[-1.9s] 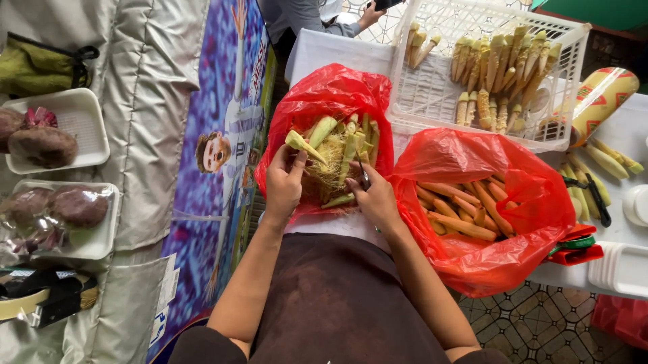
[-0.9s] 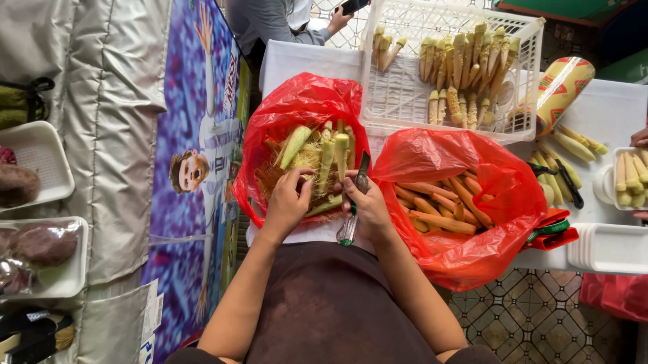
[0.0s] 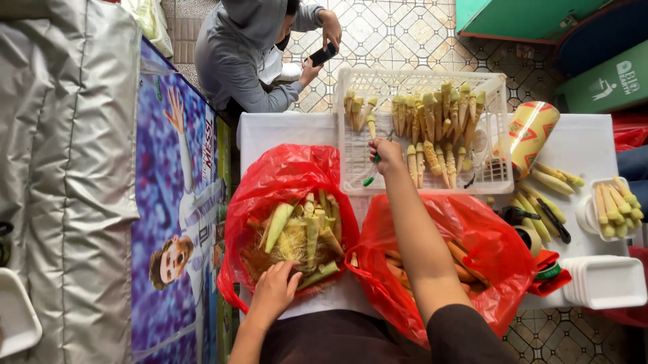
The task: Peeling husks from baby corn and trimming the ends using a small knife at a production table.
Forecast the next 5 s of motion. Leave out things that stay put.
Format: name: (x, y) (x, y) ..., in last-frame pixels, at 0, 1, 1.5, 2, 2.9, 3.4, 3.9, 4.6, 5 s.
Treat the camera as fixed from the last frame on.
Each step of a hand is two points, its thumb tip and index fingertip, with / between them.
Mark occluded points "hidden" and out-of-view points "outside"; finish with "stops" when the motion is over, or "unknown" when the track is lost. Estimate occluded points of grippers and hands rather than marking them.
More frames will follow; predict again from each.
green-handled utility knife: (377, 160) (382, 236) (402, 305) (427, 329) (439, 340) (460, 312) (458, 313) (458, 289) (451, 285)
baby corn in husk: hidden hidden hidden hidden (444, 262) (432, 301) (432, 288) (427, 288) (422, 282)
left hand: (299, 276)/(298, 267) (324, 280)/(324, 267) (390, 280)/(394, 272) (405, 249)/(410, 231) (438, 266)/(443, 260) (400, 302)/(404, 293) (415, 293)/(418, 284) (420, 298)/(417, 286) (416, 290)/(418, 282)
right hand: (372, 143)/(371, 141) (385, 233)/(390, 216) (400, 306)/(401, 280) (423, 331)/(432, 310) (442, 334)/(439, 326) (455, 306)/(453, 304) (453, 306)/(451, 303) (442, 289)/(445, 279) (430, 291)/(439, 274)

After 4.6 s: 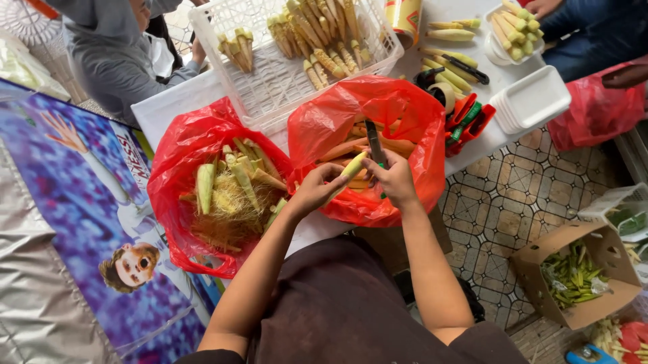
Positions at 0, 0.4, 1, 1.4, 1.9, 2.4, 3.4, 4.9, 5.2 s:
green-handled utility knife: (378, 154) (365, 150) (373, 158) (379, 165) (378, 142) (339, 132) hidden (356, 188) (361, 193)
baby corn in husk: (352, 167) (340, 161) (351, 169) hidden hidden hidden hidden (330, 175) (315, 167)
left hand: (348, 178)/(346, 172) (337, 171)/(337, 163) (350, 173)/(349, 173) (359, 165)/(360, 153) (308, 126)/(314, 101) (299, 139)/(305, 121) (289, 145)/(300, 131) (345, 180)/(339, 164) (328, 173)/(321, 163)
right hand: (362, 160)/(366, 152) (348, 164)/(352, 148) (356, 168)/(360, 154) (369, 173)/(375, 159) (371, 141)/(384, 122) (333, 144)/(337, 145) (299, 125)/(305, 125) (355, 167)/(350, 173) (352, 177)/(352, 180)

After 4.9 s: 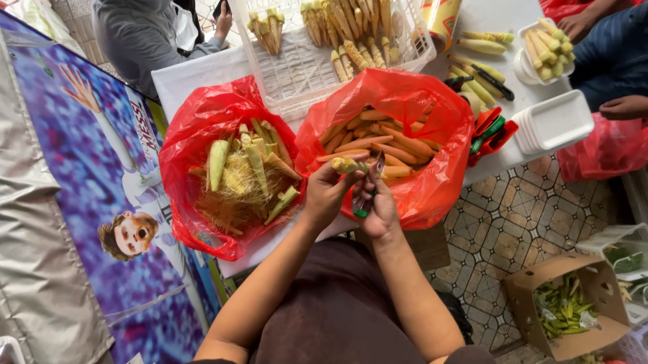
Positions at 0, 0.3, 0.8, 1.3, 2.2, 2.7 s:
green-handled utility knife: (371, 184) (374, 191) (357, 152) (355, 148) (342, 170) (349, 175)
baby corn in husk: (348, 166) (334, 156) (314, 158) (310, 159) (325, 140) (333, 142)
left hand: (363, 173)/(359, 155) (347, 163)/(341, 152) (311, 162)/(307, 148) (307, 168)/(304, 152) (317, 148)/(318, 137) (325, 150)/(328, 140)
right hand: (373, 162)/(366, 168) (367, 173)/(366, 176) (333, 155)/(340, 141) (327, 153)/(337, 137) (337, 184)/(350, 156) (341, 187)/(353, 158)

